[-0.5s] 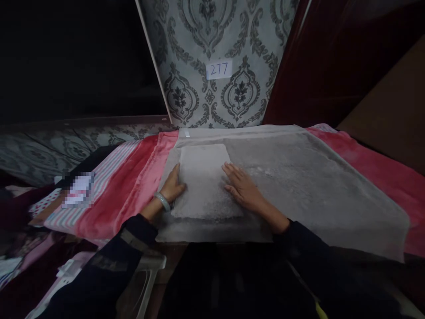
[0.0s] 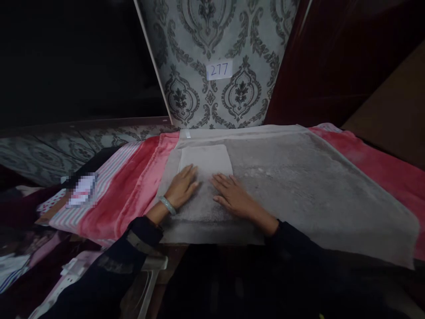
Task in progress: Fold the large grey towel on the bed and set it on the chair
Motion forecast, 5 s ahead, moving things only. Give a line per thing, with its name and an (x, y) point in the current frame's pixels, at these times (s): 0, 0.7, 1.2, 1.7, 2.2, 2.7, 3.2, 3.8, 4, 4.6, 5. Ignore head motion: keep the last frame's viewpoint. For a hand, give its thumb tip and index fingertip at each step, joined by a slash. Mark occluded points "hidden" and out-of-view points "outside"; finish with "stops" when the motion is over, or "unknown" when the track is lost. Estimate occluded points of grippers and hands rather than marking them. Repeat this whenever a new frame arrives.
left hand: (197, 186)/(196, 171) (208, 171)/(212, 161) (207, 157)/(206, 150) (224, 168)/(225, 157) (223, 155)/(223, 148) (201, 164)/(202, 157) (196, 157)/(196, 151) (194, 177)/(199, 167) (194, 176)/(197, 165) (217, 221)/(215, 198) (223, 228)/(222, 204)
right hand: (212, 201)/(207, 184) (208, 213)/(199, 198) (208, 212)/(199, 197) (208, 213)/(200, 197) (210, 213)/(200, 198) (197, 211)/(188, 196) (188, 218)/(177, 203) (188, 216)/(178, 203) (189, 226)/(178, 209) (217, 202)/(208, 190) (210, 178)/(204, 167)

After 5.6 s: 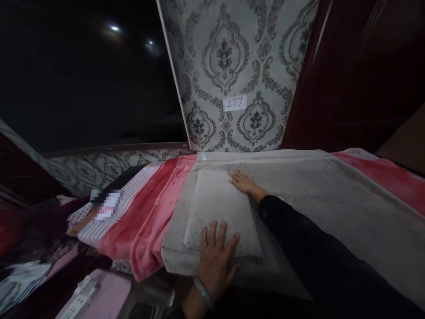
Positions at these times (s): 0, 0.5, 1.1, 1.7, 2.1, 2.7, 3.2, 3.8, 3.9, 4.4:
left hand: (239, 264)/(240, 236) (216, 248)/(217, 228) (218, 249)/(216, 230) (217, 247)/(216, 229) (216, 246)/(216, 228) (209, 245)/(210, 227) (235, 207)/(241, 199) (238, 181)/(241, 175) (238, 179)/(241, 174) (226, 193)/(229, 185)
right hand: (230, 180)/(228, 173) (203, 202)/(197, 192) (201, 182)/(198, 176) (206, 212)/(199, 201) (216, 196)/(214, 185) (225, 230)/(220, 215) (228, 242)/(220, 224) (231, 242)/(221, 224) (231, 241)/(221, 224) (221, 239)/(211, 223)

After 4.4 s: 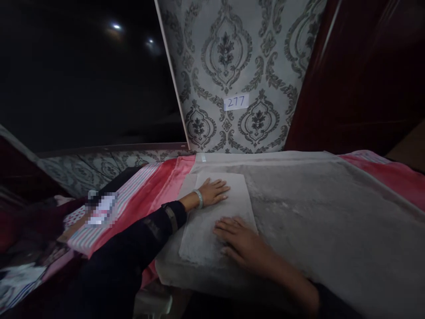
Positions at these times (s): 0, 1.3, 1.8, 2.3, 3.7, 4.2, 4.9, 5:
left hand: (226, 198)/(229, 189) (215, 209)/(218, 195) (209, 223)/(209, 206) (221, 257)/(212, 231) (215, 258)/(215, 240) (216, 259)/(215, 239) (213, 256)/(215, 238) (213, 256)/(215, 238)
right hand: (220, 252)/(209, 233) (206, 258)/(197, 238) (233, 255)/(221, 232) (239, 222)/(234, 207) (202, 187)/(199, 181) (198, 189)/(196, 180) (190, 189)/(188, 180) (190, 188)/(188, 179)

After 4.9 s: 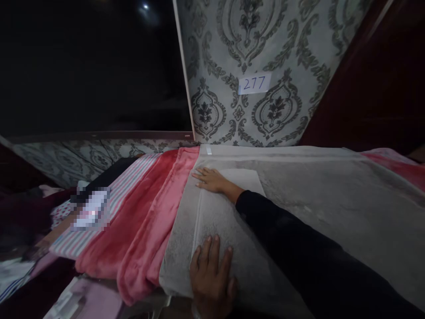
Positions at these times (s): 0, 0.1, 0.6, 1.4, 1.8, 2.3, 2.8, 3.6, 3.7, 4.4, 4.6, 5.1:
left hand: (232, 273)/(231, 249) (231, 272)/(231, 248) (225, 266)/(230, 247) (229, 270)/(231, 247) (232, 276)/(230, 251) (219, 279)/(219, 254) (216, 279)/(218, 257) (214, 277)/(217, 256) (214, 275)/(216, 255) (270, 283)/(272, 261) stops
right hand: (195, 186)/(192, 175) (195, 184)/(192, 174) (226, 198)/(218, 186) (240, 173)/(237, 165) (226, 235)/(212, 222) (213, 219)/(203, 207) (214, 206)/(207, 191) (211, 181)/(209, 170) (215, 190)/(211, 177) (237, 210)/(228, 195) (236, 193)/(230, 182) (237, 179)/(234, 170)

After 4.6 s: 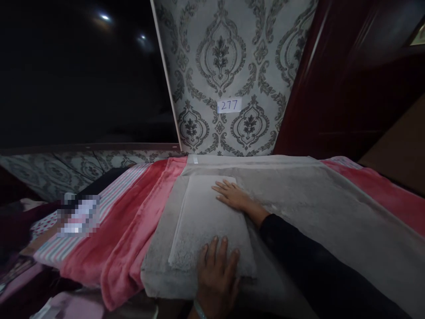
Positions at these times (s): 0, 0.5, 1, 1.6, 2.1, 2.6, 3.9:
left hand: (238, 272)/(238, 252) (238, 274)/(237, 254) (226, 271)/(231, 256) (183, 256)/(184, 237) (183, 257)/(184, 238) (182, 257)/(184, 238) (155, 253)/(155, 238)
right hand: (216, 197)/(212, 188) (218, 185)/(217, 178) (217, 236)/(209, 222) (182, 224)/(175, 212) (178, 193)/(177, 186) (178, 196)/(175, 186) (252, 240)/(244, 221)

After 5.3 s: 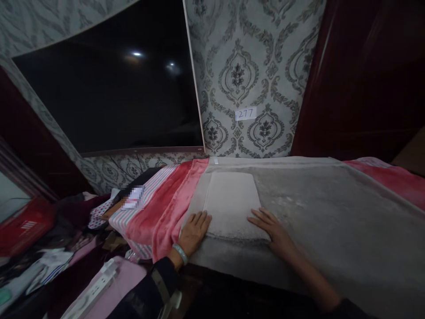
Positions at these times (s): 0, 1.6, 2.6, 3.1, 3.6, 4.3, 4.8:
folded grey towel: (234, 205) (232, 169) (244, 214) (242, 211) (239, 203) stops
left hand: (200, 226)/(210, 217) (206, 164)/(207, 164) (223, 177)/(218, 178) (225, 170)/(218, 170) (214, 187)/(208, 188) (207, 186)/(204, 190) (209, 186)/(206, 190)
right hand: (269, 238)/(246, 219) (261, 162)/(260, 160) (300, 207)/(295, 207) (278, 211)/(281, 207) (288, 194)/(288, 190) (284, 206)/(285, 201) (279, 206)/(284, 207)

